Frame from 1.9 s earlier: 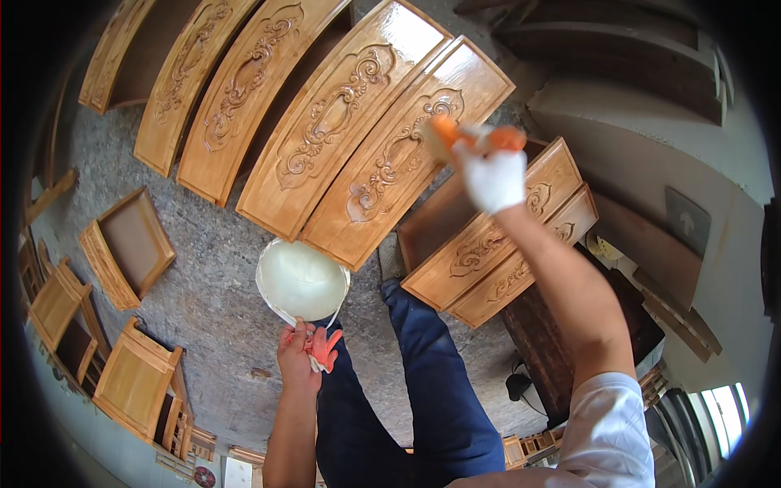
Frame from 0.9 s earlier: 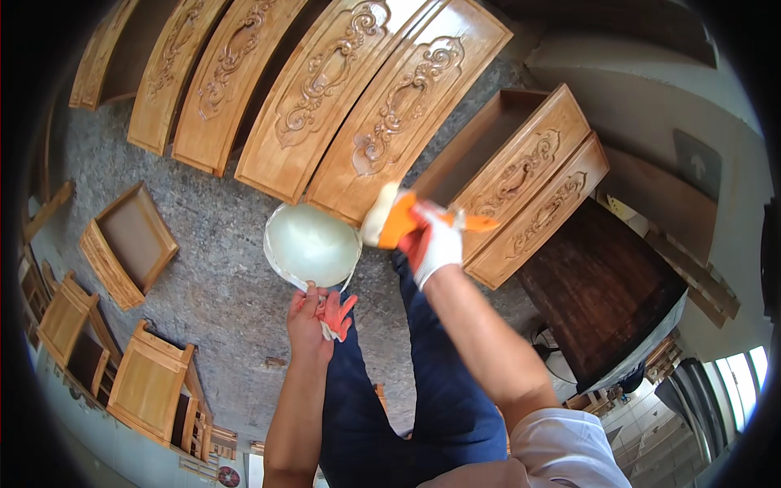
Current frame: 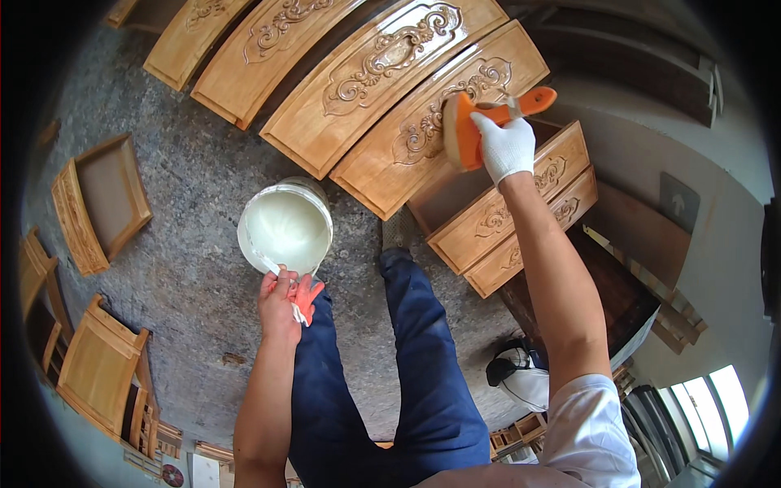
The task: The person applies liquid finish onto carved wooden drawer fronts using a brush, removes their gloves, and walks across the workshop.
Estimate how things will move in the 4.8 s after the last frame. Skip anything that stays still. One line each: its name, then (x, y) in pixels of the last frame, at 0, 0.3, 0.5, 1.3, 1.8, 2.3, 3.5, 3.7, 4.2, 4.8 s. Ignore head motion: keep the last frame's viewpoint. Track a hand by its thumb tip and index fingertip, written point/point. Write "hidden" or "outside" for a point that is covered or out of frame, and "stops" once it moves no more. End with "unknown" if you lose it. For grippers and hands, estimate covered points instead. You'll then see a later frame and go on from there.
white plastic bucket: (286, 228) (287, 217) (287, 217) (292, 218) (291, 218) (285, 245) (373, 287) (357, 283) (351, 274) (280, 242)
wide orange paintbrush: (484, 120) (485, 109) (487, 110) (516, 119) (439, 157) (326, 245) (460, 262) (523, 206) (535, 184) (600, 163)
red and white work glove: (304, 298) (304, 284) (306, 283) (311, 285) (312, 285) (316, 321) (377, 365) (362, 360) (342, 352) (276, 335)
left hand: (281, 267)/(291, 272) (282, 256)/(290, 260) (284, 254)/(292, 258) (289, 256)/(292, 256) (293, 255)/(296, 253) (305, 299)/(305, 291) (363, 344)/(362, 337) (350, 336)/(352, 332) (326, 328)/(330, 323) (255, 310)/(255, 303)
right hand: (497, 112)/(500, 109) (479, 113)/(483, 114) (496, 101)/(501, 96) (492, 128)/(493, 119) (449, 136)/(450, 125) (323, 254)/(328, 239) (475, 255)/(472, 243) (524, 211)/(526, 200) (534, 189)/(537, 183) (596, 162)/(597, 156)

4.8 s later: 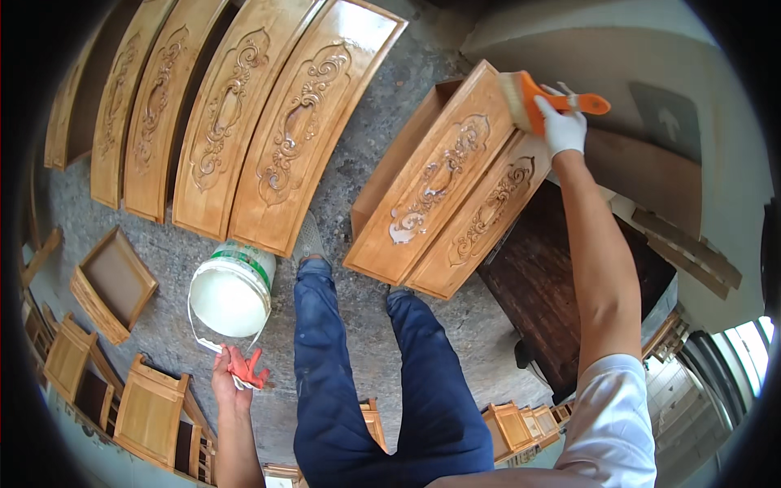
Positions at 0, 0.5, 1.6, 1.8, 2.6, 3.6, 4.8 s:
white plastic bucket: (233, 293) (226, 293) (227, 314) (232, 330) (237, 319) (219, 306) (225, 303)
wide orange paintbrush: (543, 102) (473, 54) (392, 313) (384, 299) (542, 117) (412, 240) (507, 168)
red and white work glove: (246, 370) (234, 369) (241, 386) (242, 395) (241, 398) (217, 391) (224, 390)
left hand: (224, 352)/(225, 347) (212, 348)/(215, 346) (218, 369)/(219, 363) (222, 377)/(223, 371) (224, 379)/(226, 375) (201, 371)/(201, 363) (204, 367)/(205, 362)
right hand: (536, 103)/(537, 95) (478, 69)/(482, 69) (385, 317)/(386, 308) (395, 306)/(391, 288) (539, 116)/(544, 108) (426, 237)/(425, 222) (495, 175)/(503, 166)

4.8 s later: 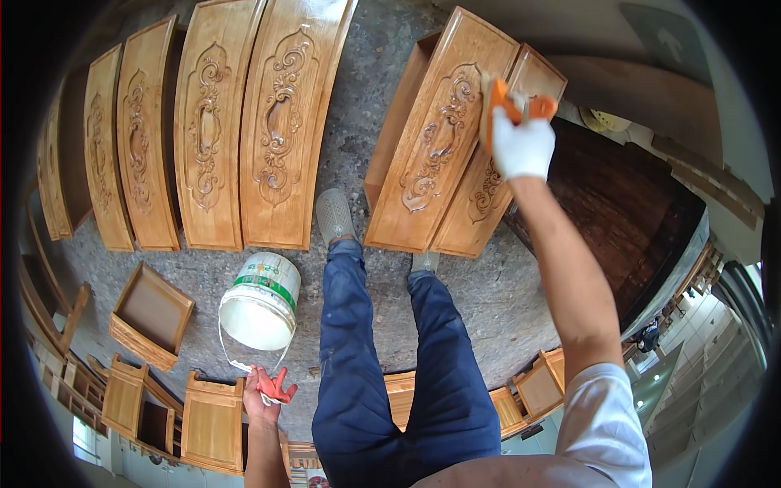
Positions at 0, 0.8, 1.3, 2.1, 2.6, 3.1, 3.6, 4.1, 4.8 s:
white plastic bucket: (260, 305) (264, 312) (296, 334) (413, 329) (401, 314) (386, 318) (404, 309) (403, 299) (370, 295)
wide orange paintbrush: (509, 112) (466, 166) (462, 251) (475, 298) (510, 182) (504, 157) (517, 121) (552, 48) (504, 213)
red and white work glove: (275, 388) (279, 389) (332, 391) (453, 373) (433, 371) (424, 372) (434, 371) (436, 364) (391, 362)
left hand: (252, 371)/(252, 366) (260, 373)/(260, 369) (310, 379)/(314, 374) (436, 362)/(434, 354) (416, 360)/(417, 355) (402, 362)/(403, 358) (415, 358)/(420, 359) (412, 352)/(419, 353) (374, 341)/(379, 342)
right hand: (498, 121)/(504, 110) (466, 170)/(471, 155) (458, 251)/(456, 238) (481, 292)/(474, 284) (503, 194)/(507, 185) (505, 163)/(504, 149) (528, 124)/(525, 112) (554, 45)/(550, 43) (511, 204)/(527, 196)

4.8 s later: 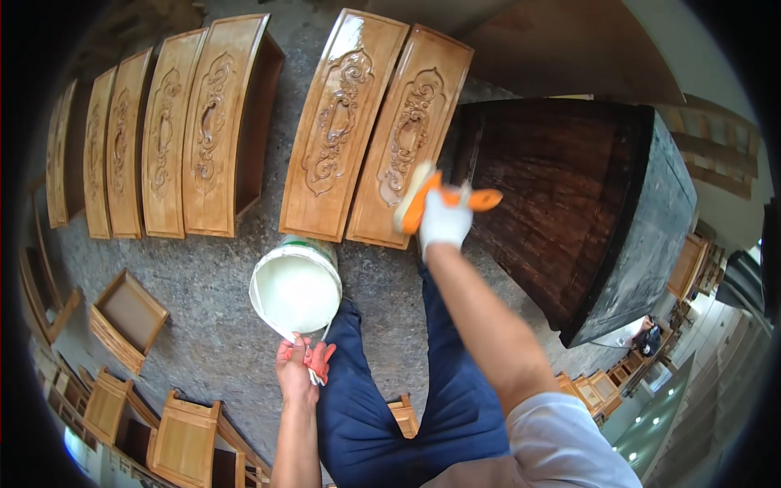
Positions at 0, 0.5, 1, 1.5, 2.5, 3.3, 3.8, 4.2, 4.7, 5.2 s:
white plastic bucket: (295, 287) (294, 291) (300, 295) (277, 311) (301, 315) (305, 307) (308, 306) (307, 306) (277, 324) (208, 393)
wide orange paintbrush: (436, 199) (503, 60) (435, 240) (364, 273) (413, 186) (435, 121) (463, 79) (444, 198) (406, 204) (229, 342)
red and white work glove: (317, 361) (314, 369) (310, 371) (302, 378) (325, 386) (334, 376) (338, 374) (334, 374) (317, 383) (245, 428)
left hand: (298, 336)/(305, 338) (291, 344)/(298, 347) (289, 348)/(294, 349) (282, 359)/(286, 356) (306, 367)/(308, 364) (310, 356)/(317, 358) (313, 356)/(320, 357) (312, 356)/(316, 353) (297, 368)/(298, 362) (230, 416)/(230, 408)
right hand: (439, 185)/(463, 179) (510, 64)/(508, 59) (442, 231)/(439, 226) (359, 294)/(360, 282) (419, 184)/(412, 178) (424, 122)/(431, 118) (453, 80)/(459, 77) (441, 179)/(447, 175) (392, 202)/(400, 194) (234, 347)/(239, 340)

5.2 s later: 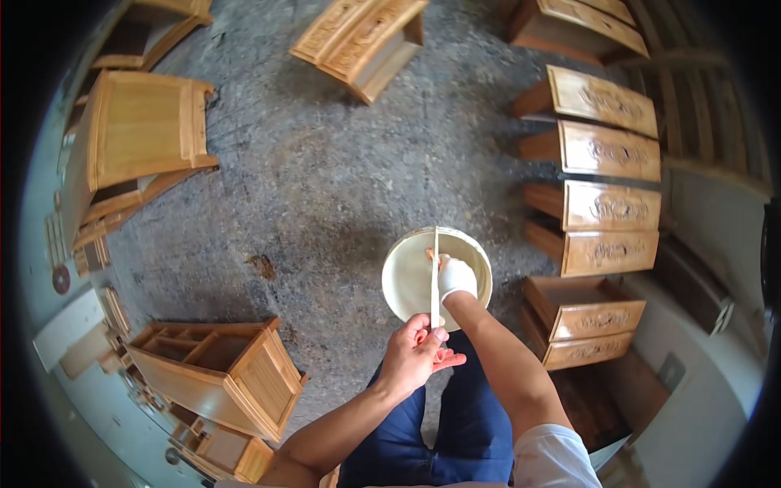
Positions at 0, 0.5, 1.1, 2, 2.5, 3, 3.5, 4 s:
white plastic bucket: (436, 278) (316, 146) (276, 118) (265, 119) (272, 118) (274, 119) (266, 132) (268, 136)
wide orange paintbrush: (434, 255) (392, 150) (349, 63) outside outside (441, 30) (372, 77) (378, 51)
red and white work glove: (445, 357) (339, 212) (274, 164) (251, 167) (255, 165) (251, 168) (243, 186) (248, 186)
left hand: (443, 330)/(443, 323) (322, 186)/(330, 193) (261, 145)/(269, 154) (245, 149)/(251, 158) (249, 145)/(256, 155) (248, 147)/(253, 158) (237, 165)/(242, 173) (243, 164)/(248, 174)
right hand: (438, 267)/(443, 269) (408, 127)/(400, 132) (352, 65)/(352, 58) outside outside (435, 29)/(441, 33) (368, 80)/(371, 71) (375, 56)/(375, 51)

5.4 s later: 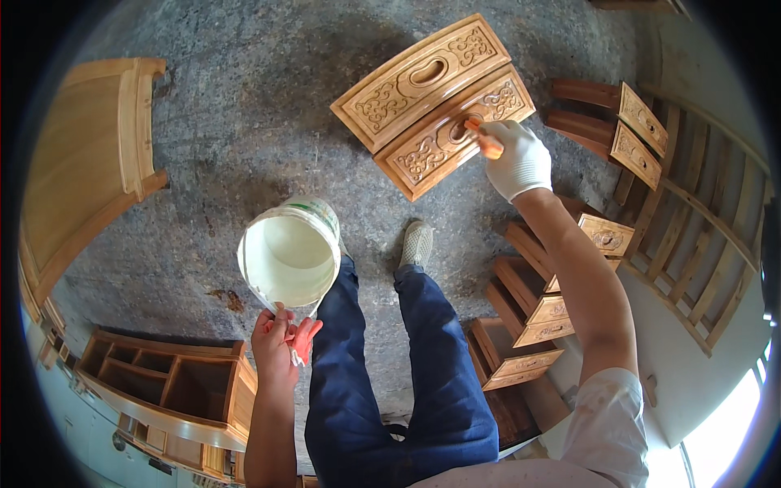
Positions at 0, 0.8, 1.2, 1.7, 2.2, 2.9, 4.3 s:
white plastic bucket: (289, 255) (295, 240) (280, 240) (275, 212) (272, 171) (282, 175) (292, 156)
wide orange paintbrush: (481, 135) (504, 146) (423, 189) (324, 207) (443, 99) (496, 52) (528, 30)
red and white work glove: (303, 339) (314, 326) (316, 327) (306, 320) (283, 282) (292, 277) (315, 246)
left hand: (279, 307)/(288, 315) (289, 294)/(297, 302) (294, 292)/(302, 297) (289, 285)/(293, 280) (266, 240)/(275, 247) (270, 237)/(276, 244) (292, 211)/(300, 219)
right hand: (491, 144)/(481, 128) (490, 143)/(494, 140) (415, 184)/(416, 177) (321, 213)/(330, 215) (426, 113)/(431, 99) (489, 59)/(487, 51) (526, 16)/(526, 18)

